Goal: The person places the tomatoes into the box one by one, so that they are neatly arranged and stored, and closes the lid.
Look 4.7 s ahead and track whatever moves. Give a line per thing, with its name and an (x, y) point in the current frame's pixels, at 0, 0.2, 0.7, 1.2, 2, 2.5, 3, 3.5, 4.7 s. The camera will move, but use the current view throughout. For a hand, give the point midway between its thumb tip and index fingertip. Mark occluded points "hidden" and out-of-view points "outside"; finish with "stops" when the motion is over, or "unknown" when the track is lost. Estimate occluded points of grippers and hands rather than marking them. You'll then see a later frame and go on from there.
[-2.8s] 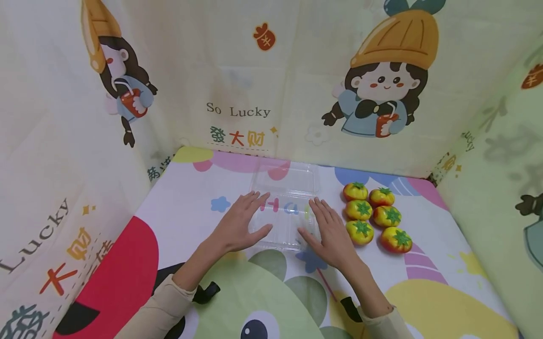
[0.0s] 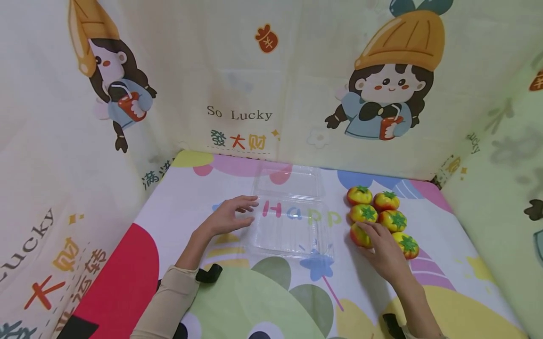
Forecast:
red and yellow toy tomato: (362, 234) (362, 233) (356, 226) (350, 222) (333, 213) (322, 210) (311, 209) (301, 212) (281, 212)
right hand: (360, 240) (359, 239) (354, 233) (348, 227) (330, 217) (319, 213) (308, 212) (298, 215) (278, 212)

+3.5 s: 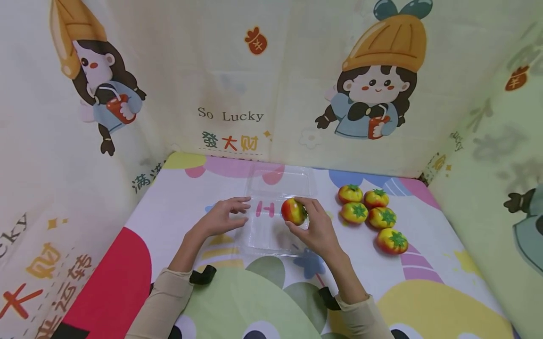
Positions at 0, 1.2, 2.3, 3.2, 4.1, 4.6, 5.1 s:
red and yellow toy tomato: (294, 211) (274, 212) (261, 211) stops
right hand: (290, 214) (271, 211) (258, 211) (267, 211) (291, 217) (311, 220) (319, 224)

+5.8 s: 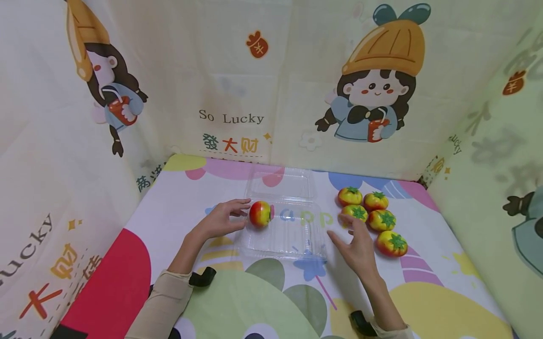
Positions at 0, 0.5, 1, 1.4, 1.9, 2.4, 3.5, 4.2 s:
red and yellow toy tomato: (392, 244) (392, 244) (392, 244) (392, 244) (391, 243) (396, 243) (396, 241) (386, 233)
right hand: (338, 228) (354, 225) (373, 226) (384, 228) (391, 233) (394, 240) (397, 239) (387, 231)

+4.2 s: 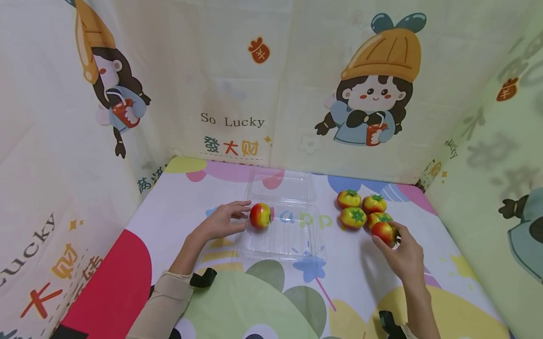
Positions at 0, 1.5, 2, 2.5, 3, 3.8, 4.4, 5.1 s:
red and yellow toy tomato: (384, 234) (353, 224) (341, 223) (329, 224) (318, 224) (300, 227) (289, 231) (275, 234)
right hand: (385, 233) (352, 222) (340, 222) (328, 222) (316, 224) (297, 226) (284, 230) (270, 234)

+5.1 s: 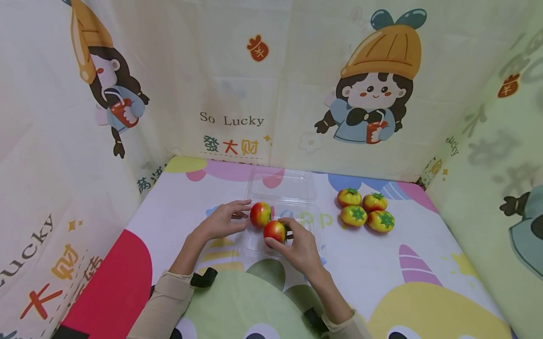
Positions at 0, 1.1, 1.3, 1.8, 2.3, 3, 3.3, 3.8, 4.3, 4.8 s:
red and yellow toy tomato: (275, 234) (262, 237) stops
right hand: (270, 234) (258, 236) (258, 236) (260, 236) (267, 234) (282, 231) (290, 229) (303, 230) (314, 228) (324, 226)

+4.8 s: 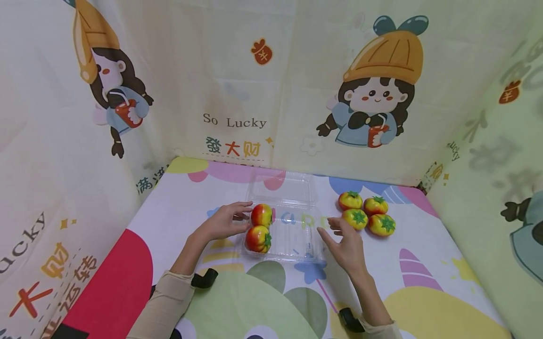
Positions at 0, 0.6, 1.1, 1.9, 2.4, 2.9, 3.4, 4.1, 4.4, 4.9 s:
red and yellow toy tomato: (356, 219) (356, 219) (356, 219) (353, 219) (353, 219) (352, 219) (352, 219) (351, 218) (349, 217) (345, 215)
right hand: (325, 229) (337, 224) (346, 221) (353, 218) (351, 218) (352, 221) (352, 221) (351, 219) (350, 217) (345, 215)

